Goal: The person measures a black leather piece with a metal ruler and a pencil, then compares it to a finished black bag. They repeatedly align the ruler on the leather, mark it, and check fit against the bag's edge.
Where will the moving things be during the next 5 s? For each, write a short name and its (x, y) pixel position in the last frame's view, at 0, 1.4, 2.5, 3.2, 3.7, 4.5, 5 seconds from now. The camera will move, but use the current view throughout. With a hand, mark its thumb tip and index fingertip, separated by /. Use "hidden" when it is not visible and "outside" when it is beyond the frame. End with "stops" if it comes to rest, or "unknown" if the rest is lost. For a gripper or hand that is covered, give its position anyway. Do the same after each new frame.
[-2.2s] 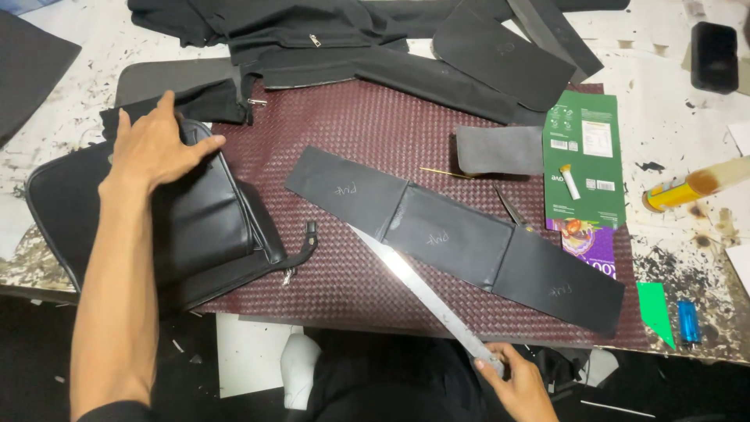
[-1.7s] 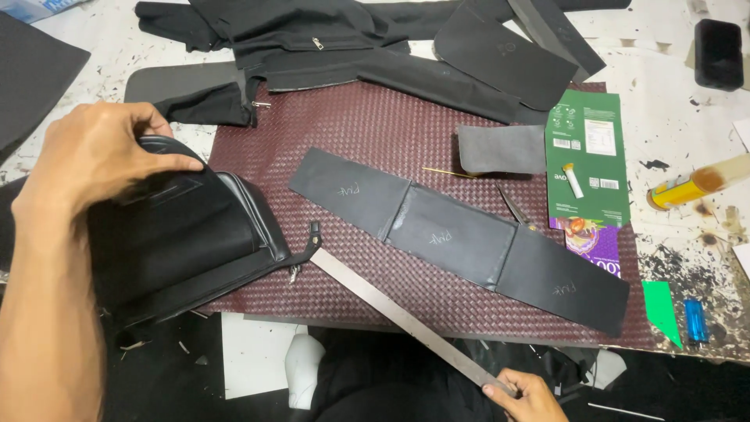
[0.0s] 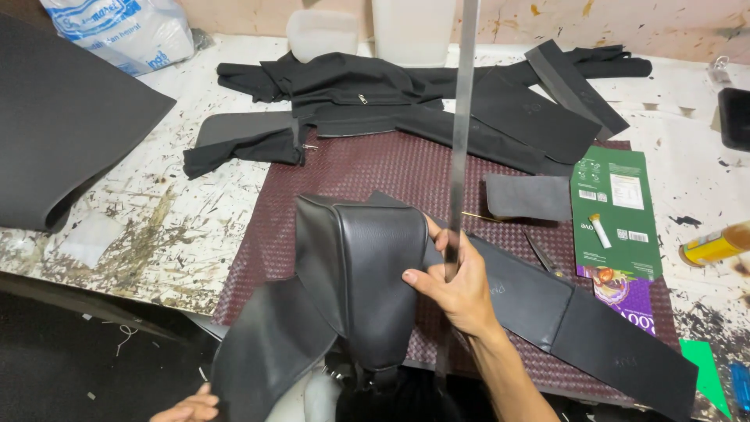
black leather bag: (352, 281) (360, 260) (382, 254) (372, 259) (379, 256) (344, 243) (343, 250)
long metal ruler: (459, 152) (444, 153) (539, 246) (507, 258) (546, 255) stops
left hand: outside/(186, 411) (398, 295)/(373, 257) (408, 283)/(386, 251) (368, 291)/(369, 270) (393, 295)/(392, 273) (415, 281)/(410, 234) (423, 254)/(409, 205)
right hand: (408, 274)/(444, 257) (431, 297)/(454, 284) (573, 372)/(581, 338) (493, 258)/(492, 241) (499, 268)/(491, 251) (407, 291)/(445, 227) (405, 289)/(433, 241)

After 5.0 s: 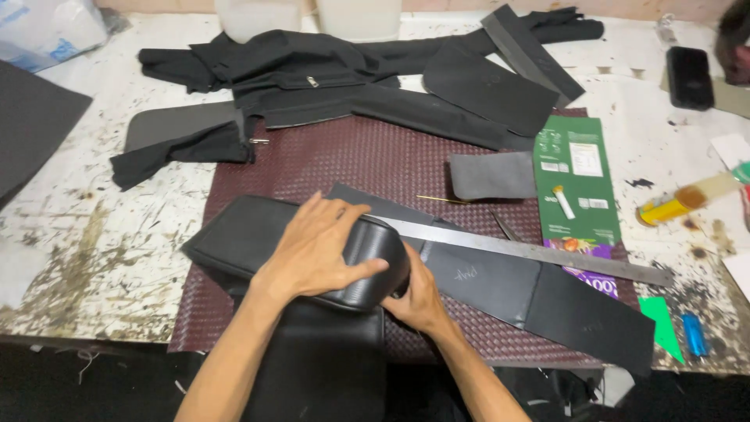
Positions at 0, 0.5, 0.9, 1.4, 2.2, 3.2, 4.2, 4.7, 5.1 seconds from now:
black leather bag: (299, 264) (302, 257) (320, 266) (332, 260) (324, 264) (304, 258) (290, 247) (287, 247) (292, 239)
rectangular leather piece with black fabric lining: (431, 115) (431, 115) (431, 115) (431, 115) (431, 115) (431, 115) (422, 127) stops
left hand: (384, 263)/(365, 208) (357, 222)/(352, 195) (336, 311)/(340, 201) (305, 265)/(320, 175) (301, 279)/(310, 178) (319, 314)/(308, 198) (331, 308)/(310, 196) (329, 306)/(309, 198) (325, 296)/(308, 197)
right hand: (372, 293)/(397, 239) (363, 295)/(402, 238) (366, 276)/(362, 240) (526, 292)/(534, 276) (532, 331)/(543, 302) (398, 155)/(396, 134) (393, 155)/(393, 151) (382, 157)/(382, 135) (392, 162)/(381, 140)

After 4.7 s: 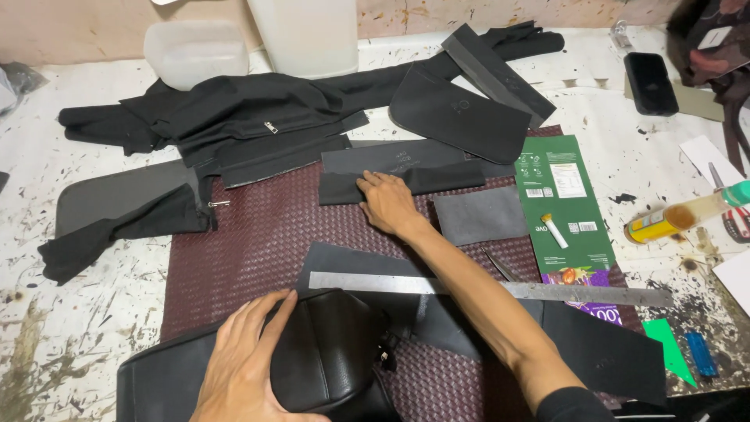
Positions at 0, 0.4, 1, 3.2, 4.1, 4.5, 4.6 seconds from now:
black leather bag: (275, 361) (280, 351) (271, 380) (267, 400) outside outside outside
black leather strip with grey band: (498, 74) (498, 74) (498, 74) (566, 106) (281, 371) (433, 365) (438, 378)
left hand: outside/(293, 295) (329, 412)/(292, 295) outside/(295, 300) outside/(304, 323) outside/(186, 411) outside/(319, 416) outside/(344, 400)
right hand: (363, 204)/(359, 179) (374, 208)/(359, 185) (473, 316)/(462, 310) (616, 94)/(599, 67) (361, 387)/(327, 367) (437, 345)/(453, 359) (457, 363)/(466, 365)

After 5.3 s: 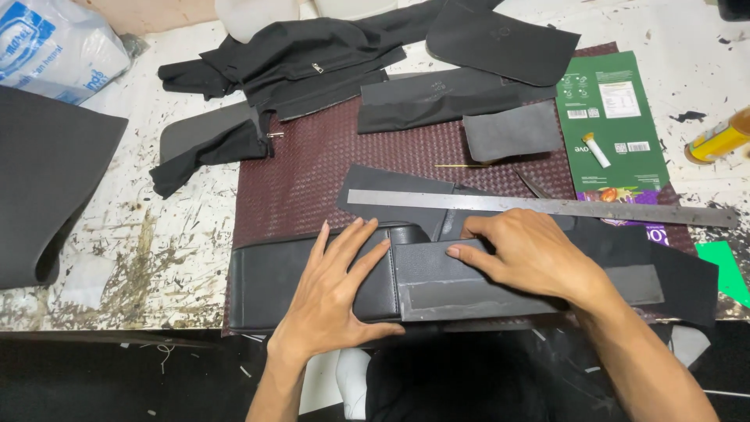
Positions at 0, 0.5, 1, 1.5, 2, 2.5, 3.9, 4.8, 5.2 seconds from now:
black leather bag: (334, 279) (335, 278) (336, 279) (332, 276) (329, 279) (331, 275) (333, 276) (338, 282) (339, 296)
black leather strip with grey band: (521, 279) (542, 263) (543, 266) (541, 265) (539, 268) (531, 261) (472, 264) (466, 240) (438, 266)
left hand: (407, 330)/(388, 241) (412, 325)/(401, 263) (402, 322)/(402, 269) (389, 317)/(405, 272) (387, 309)/(404, 275) (389, 288)/(407, 270) (388, 297)/(406, 263) (338, 286)/(341, 241) (343, 308)/(343, 261)
right hand: (452, 249)/(478, 249) (450, 242)/(480, 238) (453, 240)/(481, 236) (450, 243)/(477, 239) (449, 240)/(477, 237) (448, 238)/(471, 231) (477, 286)/(460, 258) (478, 296)/(448, 215) (485, 321)/(448, 248)

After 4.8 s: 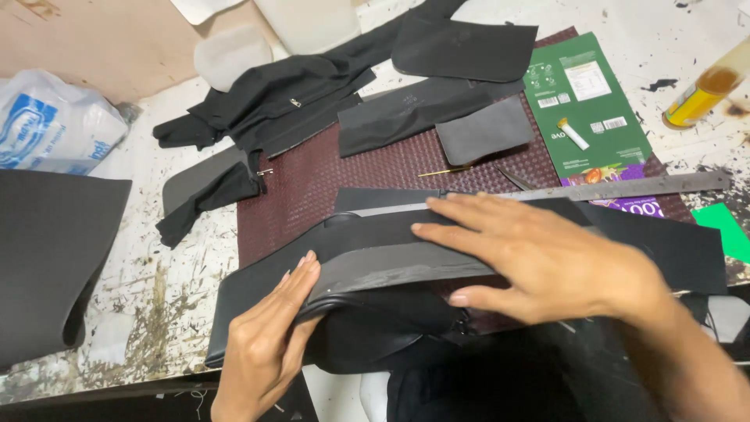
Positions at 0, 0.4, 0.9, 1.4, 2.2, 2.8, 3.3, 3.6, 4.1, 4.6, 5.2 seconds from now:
black leather bag: (334, 305) (338, 318) (344, 306) (353, 262) (353, 262) (353, 262) (353, 262) (356, 261) (365, 262) (362, 263) (357, 285)
black leather strip with grey band: (434, 249) (424, 273) (450, 268) (399, 289) (411, 301) (419, 318) (414, 308) (572, 61) (567, 26) (557, 34) (557, 34)
rounded black leather flap panel: (464, 49) (464, 49) (464, 49) (464, 49) (464, 49) (464, 49) (464, 49) (464, 49) (464, 49) (454, 44) (468, 135)
left hand: (322, 310)/(316, 268) (333, 330)/(324, 286) (378, 313)/(346, 264) (362, 277)/(355, 277) (380, 289)/(365, 288) (369, 305)/(355, 318) (303, 275)/(312, 268) (346, 242)/(337, 222) (354, 257)/(350, 245) (356, 260)/(349, 247) (392, 269)/(382, 259)
right hand: (452, 300)/(414, 227) (468, 323)/(424, 257) (483, 305)/(470, 249) (432, 333)/(439, 270) (437, 306)/(438, 294) (456, 323)/(462, 314) (487, 298)/(487, 288) (565, 101)/(577, 87) (568, 27)/(589, 2) (521, 57)/(508, 51) (637, 131)/(613, 147)

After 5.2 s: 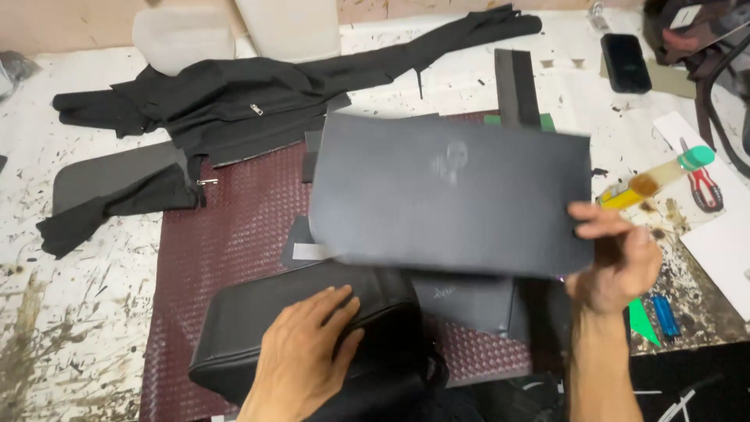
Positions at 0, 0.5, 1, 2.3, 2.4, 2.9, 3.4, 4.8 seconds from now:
black leather bag: (311, 334) (302, 349) (305, 374) (312, 383) (312, 384) (314, 388) (307, 392) (305, 388)
rounded black leather flap panel: (451, 193) (433, 331) (439, 369) outside outside outside (505, 415) (459, 403)
left hand: (362, 330)/(352, 317) (385, 384)/(380, 311) outside/(393, 357) outside/(406, 367) outside/(406, 372) outside/(408, 393) outside/(409, 390) outside/(398, 384)
right hand: (611, 231)/(584, 236) (475, 363)/(482, 318) (418, 333)/(408, 300) (451, 371)/(468, 354) (449, 373)/(462, 352) (455, 363)/(473, 347) (442, 352)/(457, 333) (428, 343)/(434, 341)

